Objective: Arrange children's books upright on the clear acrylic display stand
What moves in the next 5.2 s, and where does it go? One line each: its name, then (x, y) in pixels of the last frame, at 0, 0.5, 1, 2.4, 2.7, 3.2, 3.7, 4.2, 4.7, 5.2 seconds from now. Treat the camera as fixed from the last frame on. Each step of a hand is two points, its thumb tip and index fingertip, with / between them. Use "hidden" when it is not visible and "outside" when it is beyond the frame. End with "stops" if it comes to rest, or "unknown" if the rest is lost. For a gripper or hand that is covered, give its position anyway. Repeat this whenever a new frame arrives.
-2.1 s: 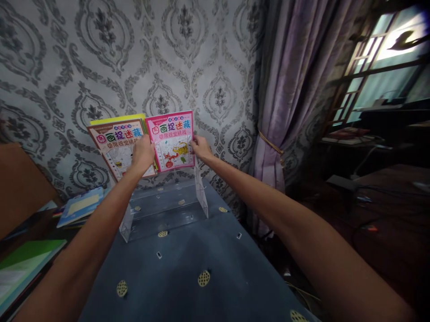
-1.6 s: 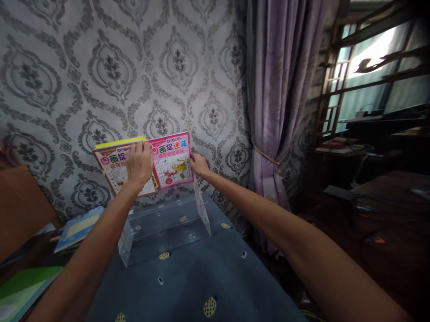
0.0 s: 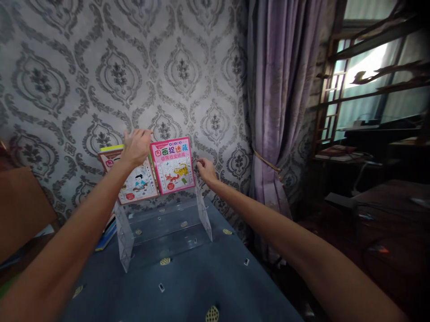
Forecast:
blue fairy tale book: (79, 231) (79, 231) (79, 231) (67, 243) (75, 321) outside outside outside outside outside
left hand: (148, 137)/(152, 134) (134, 238)/(141, 232) (99, 266)/(105, 257) (40, 272)/(57, 260) outside outside (120, 305)/(128, 288) outside/(106, 319) outside/(106, 310) outside/(103, 312)
right hand: (198, 163)/(194, 161) (177, 246)/(172, 247) (147, 305)/(143, 304) (144, 301)/(141, 305) (142, 299)/(142, 302) (154, 305)/(147, 303) outside/(142, 320) (148, 315)/(141, 310) outside outside/(109, 321)

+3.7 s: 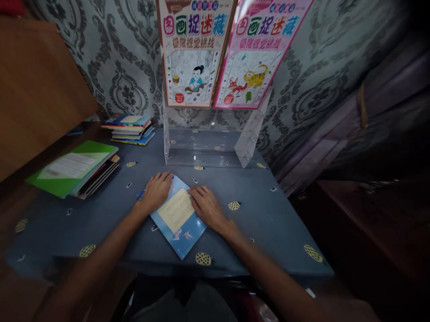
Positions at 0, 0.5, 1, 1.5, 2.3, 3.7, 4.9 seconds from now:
left hand: (169, 181)/(171, 175) (153, 191)/(159, 185) (152, 188)/(158, 181) (153, 190)/(156, 181) (154, 190)/(156, 181) (198, 251)/(215, 253) (142, 228)/(144, 223)
right hand: (190, 197)/(185, 193) (189, 192)/(183, 189) (160, 192)/(157, 189) (158, 192)/(161, 187) (209, 203)/(206, 197) (211, 203)/(208, 196) (148, 207)/(144, 199)

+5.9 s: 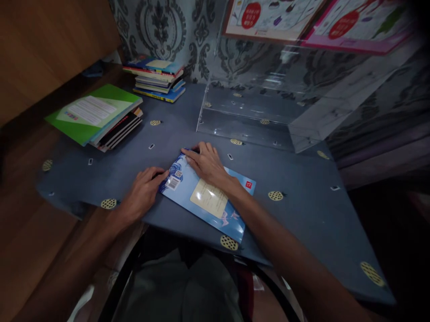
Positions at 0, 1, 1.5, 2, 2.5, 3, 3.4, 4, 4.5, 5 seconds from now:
blue fairy tale book: (207, 195) (210, 191) (214, 189) (242, 173) (219, 197) (218, 196) (214, 196) (217, 197) (214, 197) (213, 195)
left hand: (159, 180)/(171, 174) (179, 206)/(180, 185) (185, 200)/(208, 200) (197, 171)/(190, 179) (196, 186)/(184, 192) (193, 179)/(191, 170) (188, 178)/(192, 166) (192, 179)/(192, 169) (221, 172)/(225, 160) (231, 167)/(235, 160)
right hand: (186, 156)/(180, 149) (224, 179)/(221, 164) (232, 185)/(226, 171) (318, 183)/(272, 177) (238, 181)/(232, 175) (238, 177)/(238, 171) (177, 176)/(176, 158) (218, 158)/(211, 146) (248, 139)/(227, 136) (248, 136)/(230, 135)

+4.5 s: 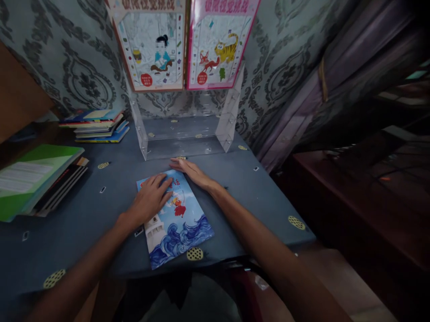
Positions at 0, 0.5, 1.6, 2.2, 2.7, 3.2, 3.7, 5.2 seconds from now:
blue fairy tale book: (172, 216) (172, 214) (171, 206) (167, 206) (167, 210) (167, 212) (164, 218) (170, 211)
left hand: (171, 190)/(173, 179) (179, 183)/(182, 175) (207, 243)/(217, 232) (199, 245)/(212, 240) (174, 262)/(193, 256) (137, 292)/(158, 277) unknown
right hand: (178, 158)/(168, 158) (179, 156)/(170, 157) (176, 160)/(168, 161) (203, 222)/(189, 209) (203, 224)/(188, 214) (203, 223)/(187, 213) (86, 310)/(84, 266) (202, 259)/(195, 238)

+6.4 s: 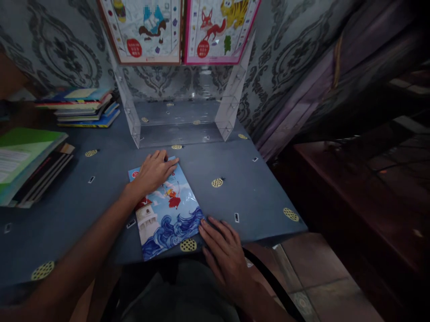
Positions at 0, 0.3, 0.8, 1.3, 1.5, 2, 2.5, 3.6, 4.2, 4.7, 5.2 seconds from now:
blue fairy tale book: (165, 206) (164, 207) (169, 207) (168, 206) (164, 200) (162, 200) (160, 199) (167, 205) (174, 189) (185, 151) (212, 40)
left hand: (176, 167)/(179, 161) (173, 163)/(178, 160) (166, 157)/(172, 157) (190, 187)/(194, 170) (212, 220)/(216, 198) (217, 233)/(218, 208) (214, 225)/(213, 207) (134, 189)/(130, 180) (145, 168)/(147, 169) (144, 103)/(149, 110) outside
right hand: (207, 245)/(195, 227) (193, 228)/(186, 219) (175, 167)/(171, 161) (177, 165)/(171, 161) (175, 165)/(170, 159) (172, 174)/(172, 162) (171, 187)/(170, 165) (173, 186)/(170, 167) (193, 178)/(187, 168) (220, 131)/(200, 131) (267, 17)/(249, 42)

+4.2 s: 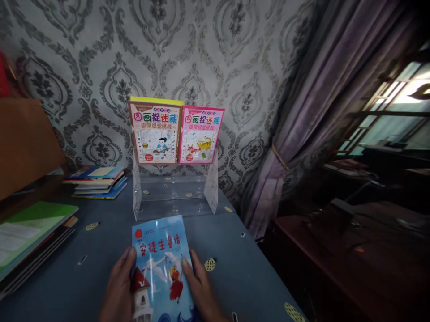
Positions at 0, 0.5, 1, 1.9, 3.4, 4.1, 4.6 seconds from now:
blue fairy tale book: (163, 273) (176, 233) (194, 165) (208, 121) (200, 136) stops
left hand: (141, 247)/(142, 247) (151, 198)/(153, 198) (171, 133)/(174, 143) (192, 101)/(185, 116) (187, 110)/(190, 100) (186, 111)/(185, 106) (185, 108)/(186, 108)
right hand: (182, 259)/(178, 245) (199, 221)/(187, 215) (215, 165)/(211, 168) (224, 123)/(219, 126) (214, 131)/(216, 130) (211, 129)/(212, 126) unknown

